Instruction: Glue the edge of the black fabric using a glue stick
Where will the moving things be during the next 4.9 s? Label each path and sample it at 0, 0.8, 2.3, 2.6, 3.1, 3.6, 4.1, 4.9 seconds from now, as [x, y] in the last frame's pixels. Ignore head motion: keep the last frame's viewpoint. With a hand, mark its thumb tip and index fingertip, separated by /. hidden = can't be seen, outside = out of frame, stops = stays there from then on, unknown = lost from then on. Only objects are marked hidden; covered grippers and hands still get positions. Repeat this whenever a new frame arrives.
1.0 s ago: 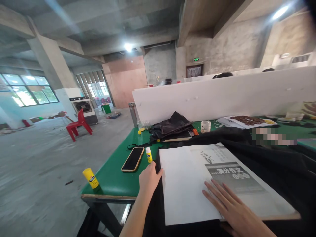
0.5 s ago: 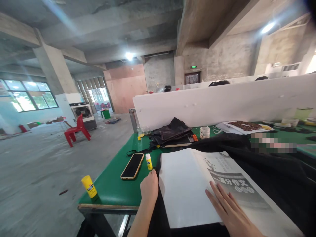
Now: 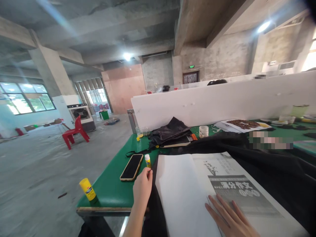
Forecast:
large black fabric: [155, 201] [158, 203] [162, 205] stops
open book with white and gray pages: [204, 190] [207, 193] [211, 189] stops
left hand: [150, 172]/[151, 172] [160, 205]/[155, 188] [162, 181]/[166, 171] [175, 173]/[168, 162] stops
right hand: [222, 228]/[206, 206] outside/[197, 205] outside/[193, 207] [225, 233]/[194, 207] [222, 229]/[194, 210] [224, 231]/[194, 211] [217, 225]/[193, 209] [217, 232]/[191, 205]

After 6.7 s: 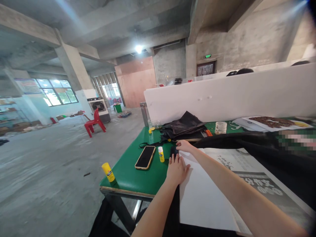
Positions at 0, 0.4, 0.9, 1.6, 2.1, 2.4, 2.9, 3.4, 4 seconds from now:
left hand: [189, 165]/[182, 157] [189, 165]/[182, 157] [189, 165]/[182, 157] [189, 165]/[181, 156] [189, 165]/[182, 157] [189, 166]/[182, 157] [177, 157]/[177, 153] [182, 160]/[177, 154] [187, 158]/[179, 151]
right hand: [175, 147]/[176, 145] [174, 148]/[174, 146] [172, 146]/[172, 144] [169, 150]/[169, 148] [172, 149]/[172, 149] [178, 148]/[178, 146] [182, 147]/[181, 143] [188, 153]/[189, 149] [189, 167]/[191, 155]

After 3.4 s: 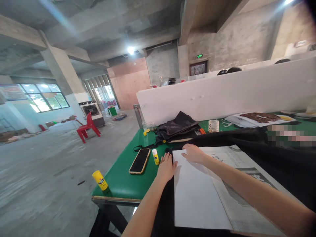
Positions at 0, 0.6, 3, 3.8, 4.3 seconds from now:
right hand: [182, 153]/[183, 149] [184, 168]/[186, 155] unknown

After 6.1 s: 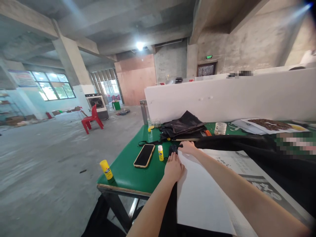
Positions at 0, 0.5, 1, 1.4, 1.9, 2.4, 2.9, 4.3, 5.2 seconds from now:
large black fabric: [173, 195] [174, 195] [174, 195] [172, 193] [169, 187] [169, 187] [169, 185] [172, 192] [177, 197]
right hand: [179, 148]/[180, 146] [176, 147]/[177, 146] [175, 150]/[176, 149] [176, 152]/[176, 152] [177, 152]/[177, 151] [176, 153]/[176, 151] [176, 153]/[176, 151] [181, 157]/[177, 154] [182, 153]/[177, 149]

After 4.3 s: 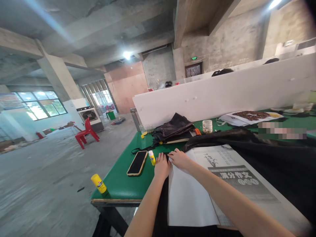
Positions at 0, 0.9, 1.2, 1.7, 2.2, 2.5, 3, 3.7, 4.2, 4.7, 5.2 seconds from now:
small yellow glue stick with white tip: [152, 158] [152, 158] [152, 158] [152, 158] [151, 154] [171, 142] [169, 147] [163, 148] [166, 148] [171, 145] [167, 148]
left hand: [168, 161]/[166, 155] [171, 164]/[167, 158] stops
right hand: [172, 160]/[169, 157] [172, 156]/[168, 152] [173, 156]/[169, 154] [176, 151]/[172, 147] [150, 155]/[152, 154] [171, 143]/[172, 139] [166, 148]/[168, 148] [162, 150]/[164, 150] [164, 149]/[166, 148] [169, 146]/[172, 147] [166, 149]/[168, 149]

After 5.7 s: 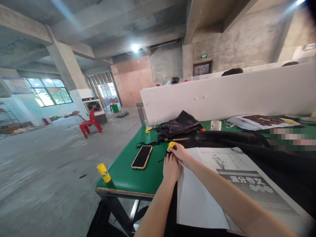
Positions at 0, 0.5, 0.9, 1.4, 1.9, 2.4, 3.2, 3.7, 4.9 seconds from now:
small yellow glue stick with white tip: [171, 146] [171, 145] [170, 145] [169, 143] [171, 143] [180, 140] [170, 143] [183, 138] [158, 146]
large black fabric: [174, 196] [168, 187] stops
left hand: [178, 162]/[175, 154] [161, 151]/[163, 147] [165, 152]/[168, 149] [164, 153]/[168, 149] [164, 153]/[168, 149] [163, 153]/[167, 149] [165, 152]/[167, 149] [163, 153]/[166, 149] [160, 149]/[158, 149]
right hand: [170, 148]/[169, 146] [170, 148]/[171, 147] [167, 147]/[169, 146] [167, 145]/[169, 144] [170, 145]/[172, 144] [179, 138]/[180, 140] [168, 146]/[170, 144] [181, 136]/[184, 140] [176, 146]/[178, 145]

